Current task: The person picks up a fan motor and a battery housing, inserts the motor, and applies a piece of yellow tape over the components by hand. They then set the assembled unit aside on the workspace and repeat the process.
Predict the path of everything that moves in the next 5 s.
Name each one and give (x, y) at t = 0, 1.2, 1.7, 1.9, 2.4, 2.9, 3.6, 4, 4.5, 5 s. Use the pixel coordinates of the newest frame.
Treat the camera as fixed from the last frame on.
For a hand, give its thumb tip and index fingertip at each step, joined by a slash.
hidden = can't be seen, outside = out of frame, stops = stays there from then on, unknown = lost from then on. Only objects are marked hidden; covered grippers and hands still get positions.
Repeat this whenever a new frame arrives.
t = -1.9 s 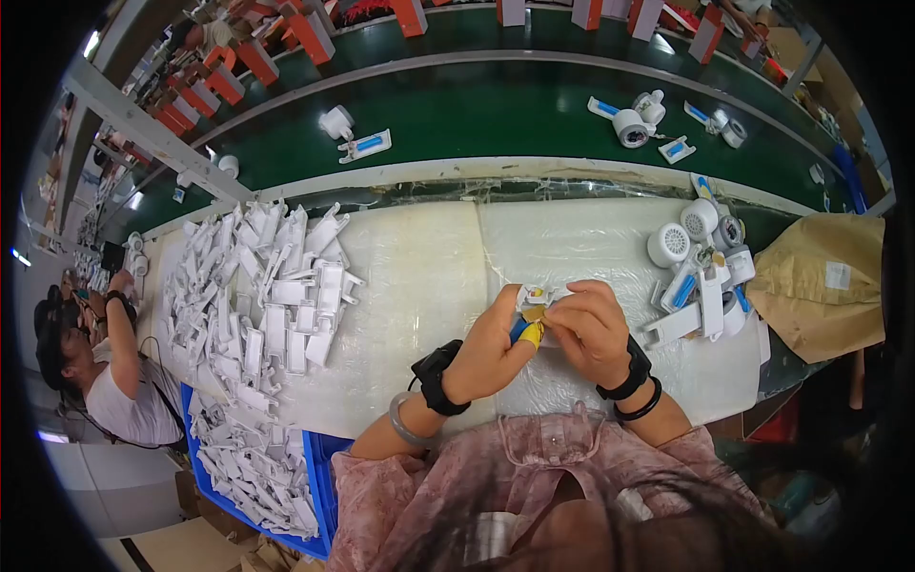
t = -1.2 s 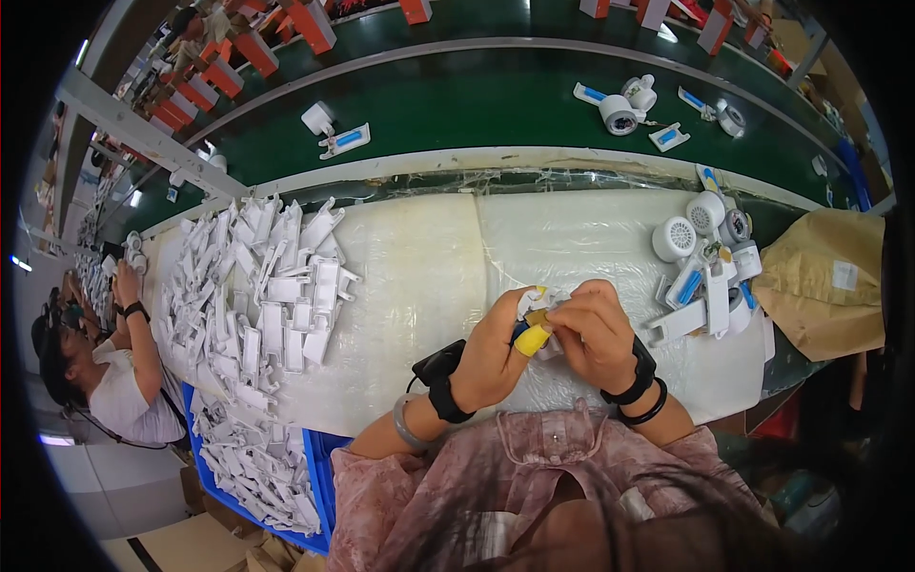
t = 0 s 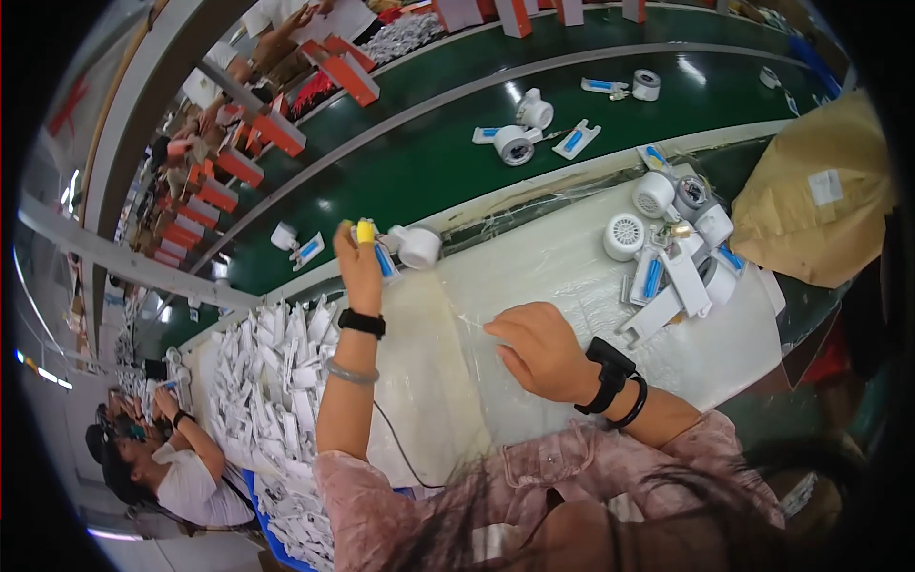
white fan motor with blue battery housing: (405, 250) (347, 226) stops
white fan motor with blue battery housing: (508, 143) (513, 306) (518, 364) (518, 379) (466, 352) (465, 352) (471, 349) stops
left hand: (363, 228)/(354, 220) (506, 344)/(486, 289) (502, 362)/(489, 296) (510, 374)/(514, 308) (469, 340)/(485, 308) (482, 338)/(491, 312) (493, 362)/(502, 325) (495, 363)/(506, 327) (495, 369)/(501, 335) (509, 356)/(504, 331)
right hand: (504, 350)/(492, 328) (553, 267)/(513, 286) (530, 321)/(531, 363) (536, 344)/(559, 383) (526, 355)/(525, 359) (524, 342)/(516, 330) (522, 347)/(513, 342) stops

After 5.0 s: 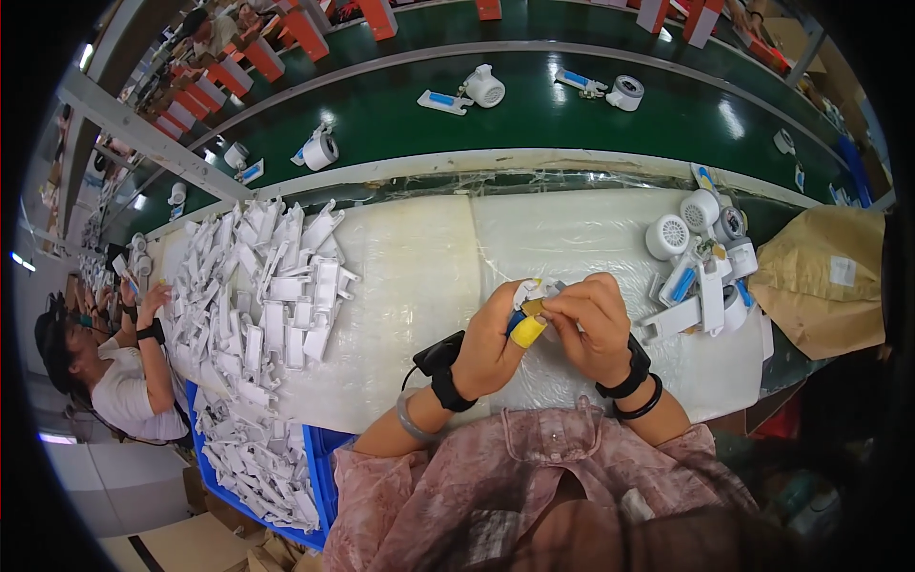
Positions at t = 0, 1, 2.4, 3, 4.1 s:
white fan motor with blue battery housing: (532, 307) (559, 214) (384, 105) stops
white fan motor with blue battery housing: (472, 92) (472, 92) (556, 325) (558, 324) (539, 309)
left hand: (537, 319)/(535, 290) (505, 178)/(519, 184) (542, 304)/(530, 308) (529, 351)/(545, 284) (521, 303)/(524, 270)
right hand: (550, 312)/(551, 303) (546, 310)/(546, 287) (537, 318)/(539, 271) (557, 285)/(557, 276) (543, 318)/(546, 306)

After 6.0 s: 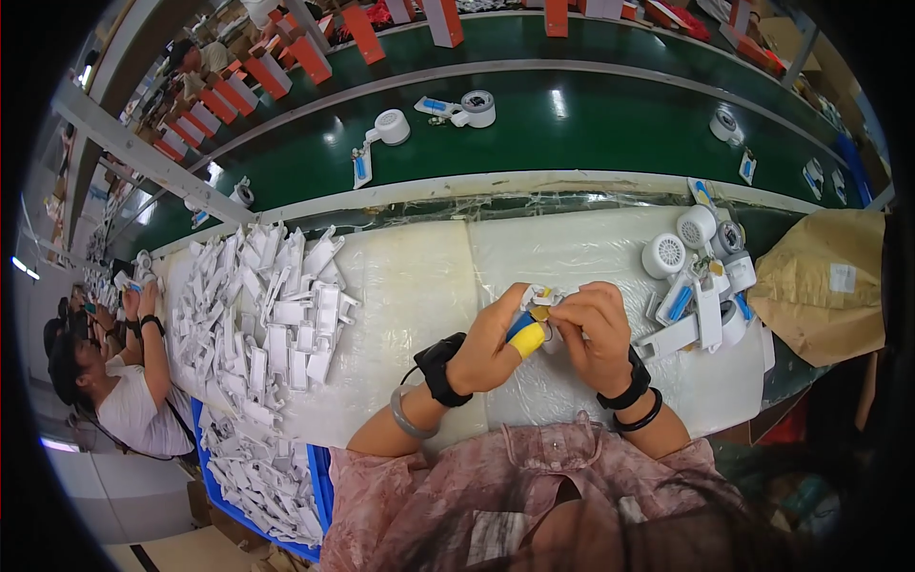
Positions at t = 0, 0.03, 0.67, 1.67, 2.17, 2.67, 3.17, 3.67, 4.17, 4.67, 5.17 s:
white fan motor with blue battery housing: (536, 315) (535, 314) (536, 317) (534, 319) (533, 320) (546, 287) (373, 156) stops
white fan motor with blue battery housing: (463, 109) (463, 109) (463, 109) (463, 109) (463, 109) (463, 109) (463, 109) (397, 99) (512, 200) (533, 339) (532, 343)
left hand: (534, 330)/(543, 303) (538, 330)/(544, 303) (541, 323)/(545, 296) (547, 326)/(551, 300) (543, 320)/(549, 303) (497, 253)/(516, 253) (422, 133)/(396, 120) (411, 142)/(384, 129) (476, 226)/(460, 180) (528, 326)/(528, 274) (517, 313)/(515, 270)
right hand: (555, 318)/(555, 310) (555, 318)/(556, 311) (555, 319)/(556, 312) (557, 322)/(556, 315) (558, 321)/(554, 316) (555, 311)/(552, 298) (542, 319)/(539, 307) (536, 327)/(535, 314) (541, 330)/(532, 307) (544, 323)/(542, 309) (551, 316)/(553, 311)

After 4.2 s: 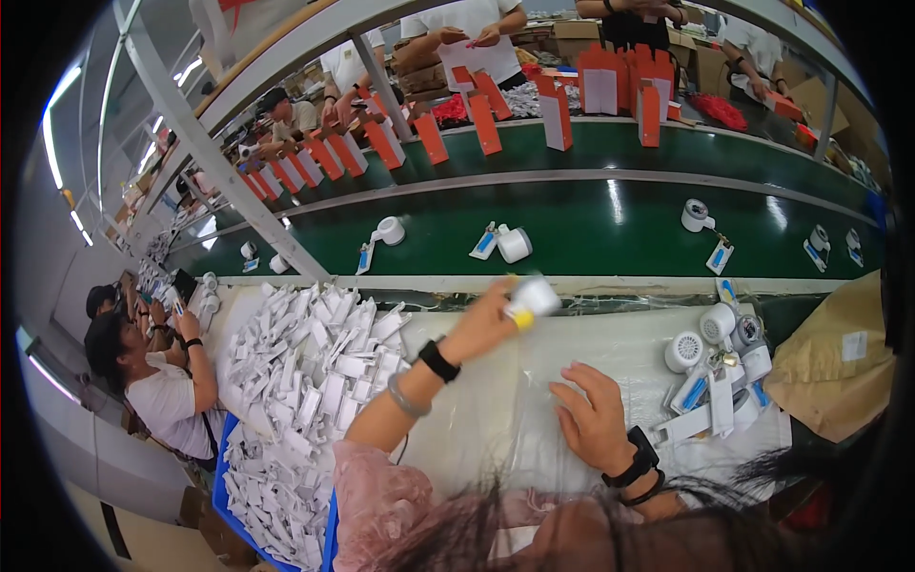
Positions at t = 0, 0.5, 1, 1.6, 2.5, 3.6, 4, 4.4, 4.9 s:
white fan motor with blue battery housing: (530, 299) (551, 406) (551, 410) (548, 415) (543, 398) (551, 403) (557, 402) (561, 404) (555, 414)
left hand: (522, 320)/(513, 280) (556, 408)/(560, 363) (548, 396)/(551, 360) (553, 389)/(561, 359) (542, 390)/(557, 381) (549, 423)/(557, 393) (562, 417)/(565, 392) (560, 416)/(567, 392) (551, 404)/(567, 396)
right hand: (565, 411)/(559, 389) (570, 407)/(569, 394) (575, 400)/(578, 396) (581, 397)/(581, 394) (581, 398)/(584, 389) (570, 410)/(570, 403) stops

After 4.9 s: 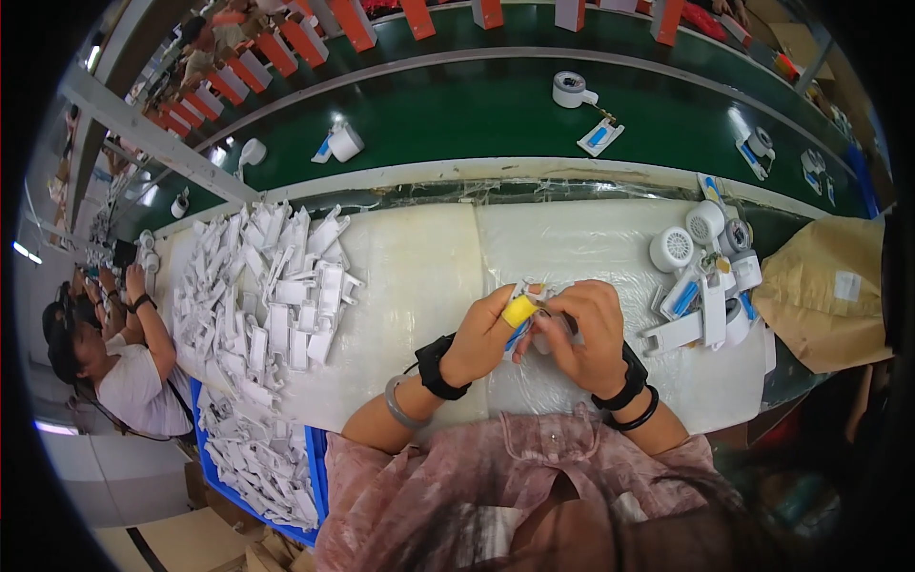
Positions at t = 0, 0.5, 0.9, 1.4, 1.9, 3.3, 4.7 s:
white fan motor with blue battery housing: (533, 320) (479, 216) (439, 129) (304, 161) stops
white fan motor with blue battery housing: (582, 106) (582, 106) (582, 106) (582, 106) (562, 112) (517, 293) (522, 296)
left hand: (530, 310)/(546, 299) (455, 187)/(473, 197) (454, 138)/(432, 125) (574, 142)/(553, 125) (563, 157)/(561, 134) (512, 308)/(518, 275) (523, 328)/(538, 292)
right hand: (551, 316)/(554, 310) (782, 502)/(730, 508) (778, 480)/(724, 503) (762, 452)/(718, 467) (674, 419)/(657, 396) (552, 331)/(551, 319) (560, 317)/(554, 312)

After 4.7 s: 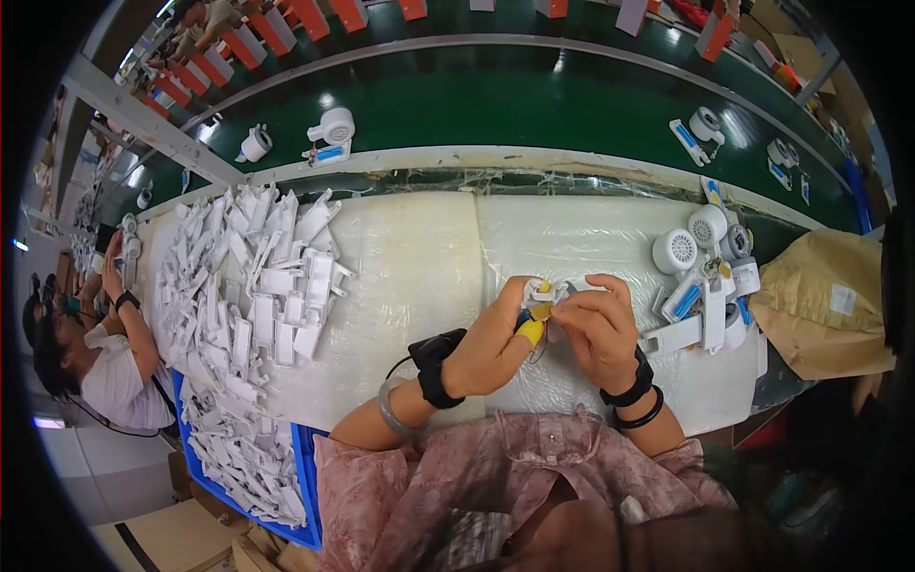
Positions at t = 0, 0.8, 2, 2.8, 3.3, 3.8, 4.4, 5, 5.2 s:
white fan motor with blue battery housing: (543, 303) (547, 307) (547, 312) (502, 313) (443, 253) (408, 120) stops
white fan motor with blue battery housing: (699, 133) (699, 133) (699, 133) (699, 133) (699, 133) (699, 133) (776, 169) (625, 328) (597, 349)
left hand: (526, 328)/(542, 291) (541, 322)/(543, 295) (545, 330)/(543, 302) (525, 316)/(534, 303) (482, 216)/(494, 218) (542, 126)/(559, 100) (590, 153)/(595, 132) (503, 348)/(528, 324) (490, 361)/(521, 336)
right hand: (564, 318)/(560, 313) (563, 316)/(558, 310) (556, 325)/(555, 317) (536, 326)/(537, 321) (544, 309)/(555, 285) (557, 304)/(561, 276) (566, 295)/(571, 262) (532, 319)/(526, 307) (547, 327)/(540, 320)

